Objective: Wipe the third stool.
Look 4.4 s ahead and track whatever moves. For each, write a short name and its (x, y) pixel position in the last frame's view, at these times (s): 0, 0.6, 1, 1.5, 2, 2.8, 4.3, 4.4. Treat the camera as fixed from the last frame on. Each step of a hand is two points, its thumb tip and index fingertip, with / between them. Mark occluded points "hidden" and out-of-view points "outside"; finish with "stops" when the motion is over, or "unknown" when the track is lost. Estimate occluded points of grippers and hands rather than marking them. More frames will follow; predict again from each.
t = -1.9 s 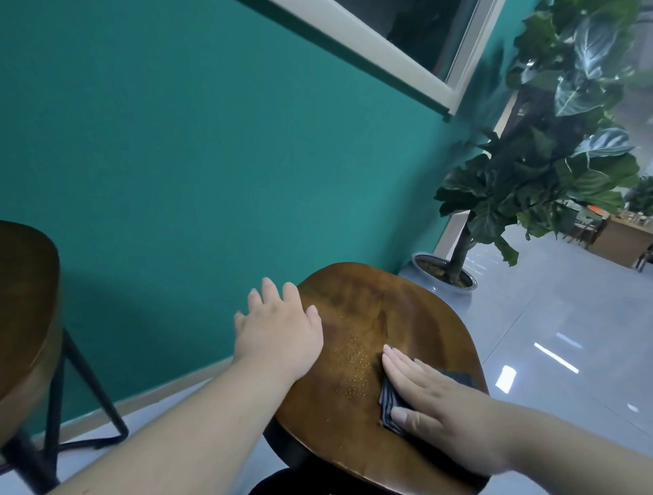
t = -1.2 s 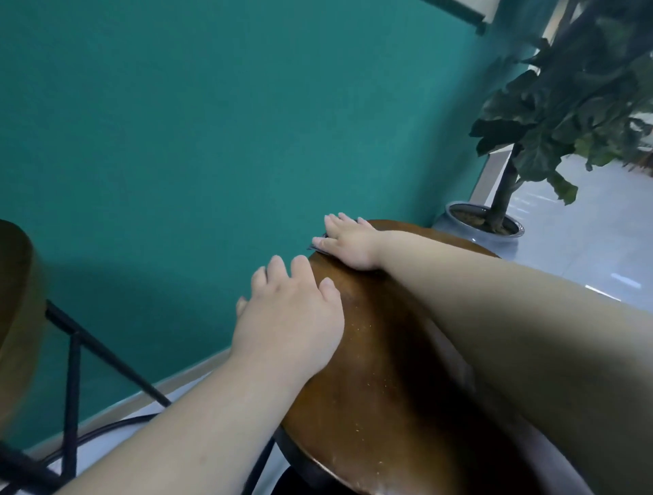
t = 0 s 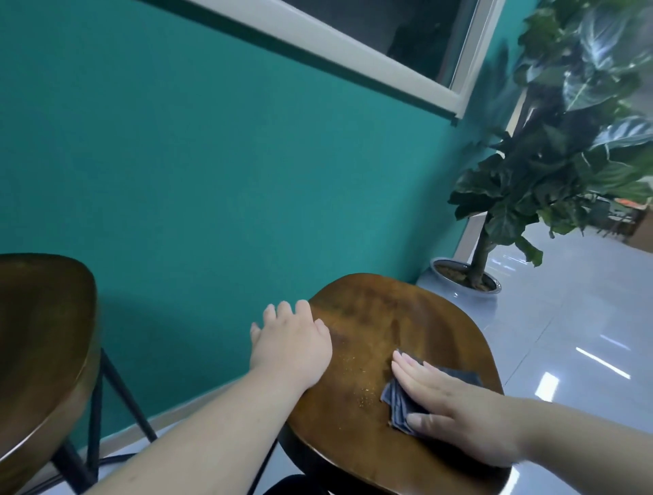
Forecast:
dark grey folded cloth: (426, 400) (393, 387) (338, 330) (327, 326) (317, 322) (301, 359) outside (395, 482)
left hand: (313, 315)/(301, 311) (302, 311)/(295, 305) (279, 306)/(278, 292) (251, 295)/(263, 286) (238, 294)/(254, 293) (211, 308)/(252, 370) (256, 352)/(256, 372) (253, 352)/(251, 371)
right hand: (404, 407)/(387, 351) (401, 424)/(380, 361) (312, 336)/(312, 295) (307, 299)/(299, 298) (279, 318)/(308, 296) (250, 368)/(283, 318) outside/(336, 423) outside/(351, 405)

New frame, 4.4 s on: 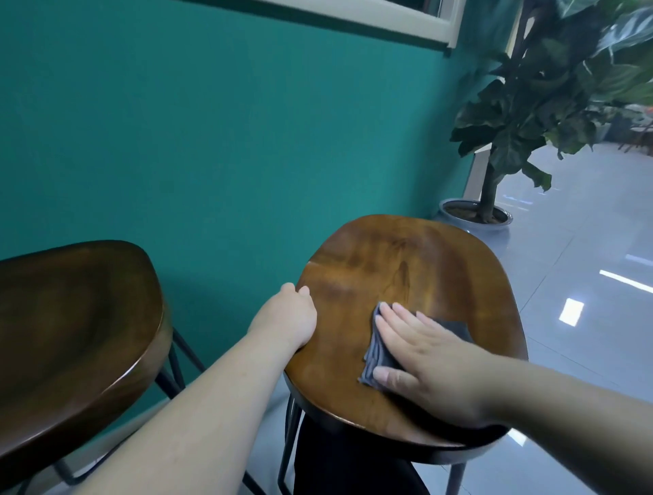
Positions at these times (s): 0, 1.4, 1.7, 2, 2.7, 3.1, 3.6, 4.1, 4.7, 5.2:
dark grey folded cloth: (411, 349) (408, 368) (384, 312) (355, 354) (455, 370) (470, 288) (449, 250) (447, 251) (456, 328) (392, 326)
left hand: (288, 289)/(289, 305) (296, 284)/(289, 291) (298, 281)/(290, 286) (292, 289)/(294, 291) (297, 281)/(289, 295) (300, 279)/(291, 289) (310, 267)/(301, 278) (310, 264)/(302, 273) (313, 266)/(308, 267) (316, 264)/(309, 266)
right hand: (377, 372)/(372, 310) (374, 387)/(364, 319) (341, 320)/(358, 278) (312, 364)/(321, 310) (435, 386)/(407, 322) (434, 294)/(438, 261) (429, 248)/(444, 232) (428, 252)/(441, 235) (422, 343)/(419, 296) (351, 333)/(360, 296)

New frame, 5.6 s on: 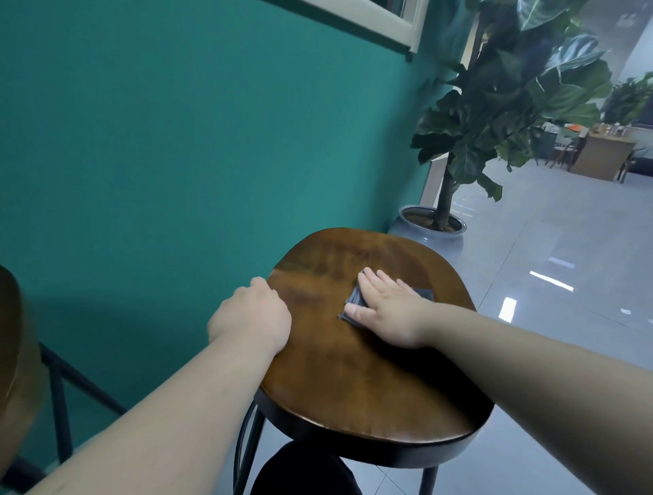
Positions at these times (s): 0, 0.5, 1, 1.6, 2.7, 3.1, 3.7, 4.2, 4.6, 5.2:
dark grey folded cloth: (384, 304) (373, 242) (394, 262) (443, 381) (358, 259) (335, 237) (308, 277) (378, 299) (395, 258) (317, 243)
left hand: (262, 290)/(258, 297) (271, 283)/(260, 294) (273, 281)/(258, 288) (277, 280)/(256, 284) (281, 283)/(263, 288) (280, 282)/(263, 289) (279, 276)/(256, 290) (280, 275)/(254, 288) (284, 278)/(259, 288) (285, 279)/(258, 287)
right hand: (345, 303)/(360, 270) (357, 239)/(375, 236) (362, 269)/(373, 242) (437, 444)/(392, 346) (336, 258)/(337, 236) (312, 236)/(327, 234) (285, 282)/(283, 253) (359, 300)/(351, 270) (368, 258)/(379, 236) (287, 244)/(300, 233)

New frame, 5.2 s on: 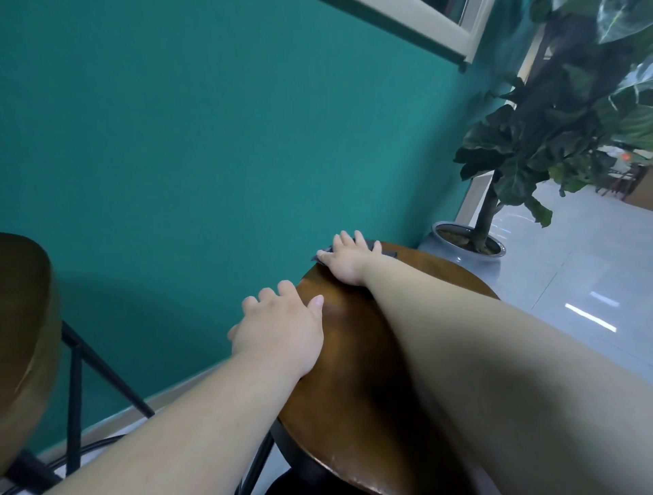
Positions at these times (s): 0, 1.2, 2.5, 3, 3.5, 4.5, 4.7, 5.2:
dark grey folded cloth: (349, 255) (457, 308) (302, 284) (301, 356) (360, 443) (373, 413) (427, 464) (446, 462)
left hand: (314, 293)/(284, 297) (317, 291)/(282, 297) (215, 286)/(209, 288) (212, 308)/(211, 312) (228, 326)/(224, 327) (284, 329)/(272, 323) (299, 338)/(287, 330) (303, 332)/(291, 319)
right hand: (318, 253)/(332, 242) (424, 299)/(438, 273) (280, 275)/(298, 262) (237, 387)/(264, 319) outside/(315, 390) (335, 477)/(331, 372) outside/(376, 412) (378, 471)/(379, 395)

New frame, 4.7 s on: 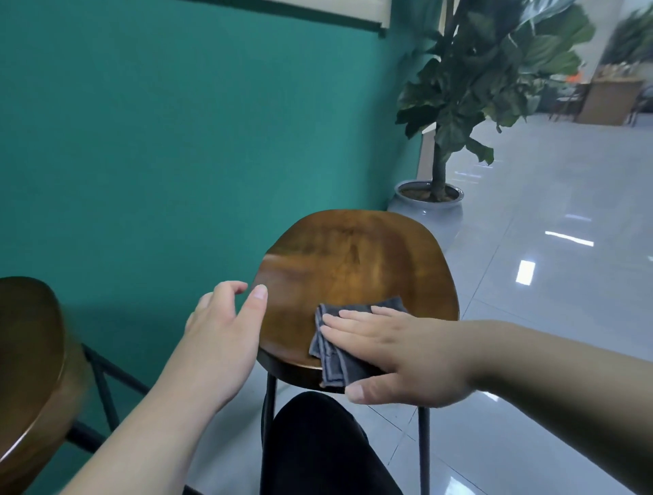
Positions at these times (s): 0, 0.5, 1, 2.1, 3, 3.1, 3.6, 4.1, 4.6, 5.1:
dark grey folded cloth: (355, 339) (376, 341) (415, 298) (427, 319) (436, 316) (439, 300) (432, 322) (437, 296) (420, 237) (392, 217)
left hand: (254, 283)/(250, 285) (252, 276)/(249, 274) (253, 287)/(248, 284) (386, 274)/(364, 261) (389, 286)/(363, 278) (388, 286)/(363, 280) (390, 284)/(361, 278) (379, 274)/(354, 268) (327, 250)/(304, 243) (327, 251)/(303, 247)
right hand: (348, 383)/(322, 321) (326, 353)/(330, 315) (389, 300)/(382, 275) (426, 315)/(444, 268) (426, 317)/(437, 280) (431, 303)/(430, 269) (416, 328)/(434, 291) (430, 304)/(426, 268) (417, 245)/(409, 225) (384, 219)/(382, 223)

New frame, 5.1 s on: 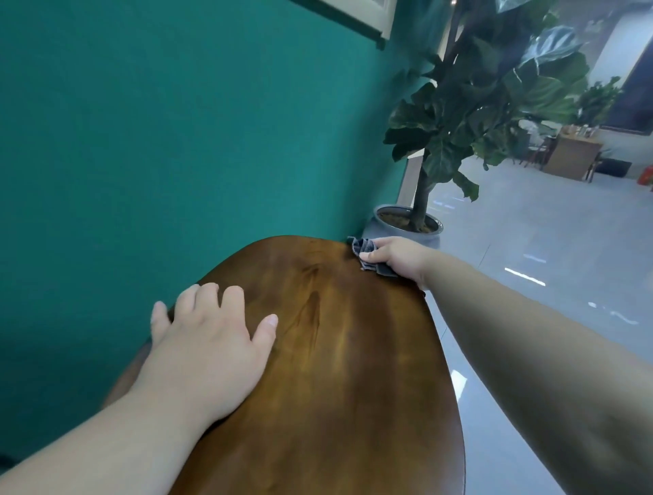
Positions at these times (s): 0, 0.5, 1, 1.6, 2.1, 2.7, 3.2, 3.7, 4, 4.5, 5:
dark grey folded cloth: (371, 257) (410, 297) (387, 270) (295, 245) (319, 247) (390, 279) (328, 248) (236, 252) (202, 281) (159, 333) (184, 306)
left hand: (271, 310)/(241, 292) (272, 311)/(238, 302) (272, 310)/(239, 293) (270, 307)/(238, 286) (267, 307)/(232, 289) (262, 302)/(225, 284) (201, 267)/(163, 240) (65, 317)/(72, 281) outside/(13, 320) outside outside
right hand: (360, 258)/(358, 262) (388, 293)/(393, 299) (367, 266)/(381, 279) (286, 231)/(299, 243) (316, 240)/(321, 248) (379, 268)/(394, 286) (314, 238)/(334, 255) (224, 237)/(254, 257) (185, 262)/(222, 279) (140, 310)/(172, 328) (163, 284)/(202, 298)

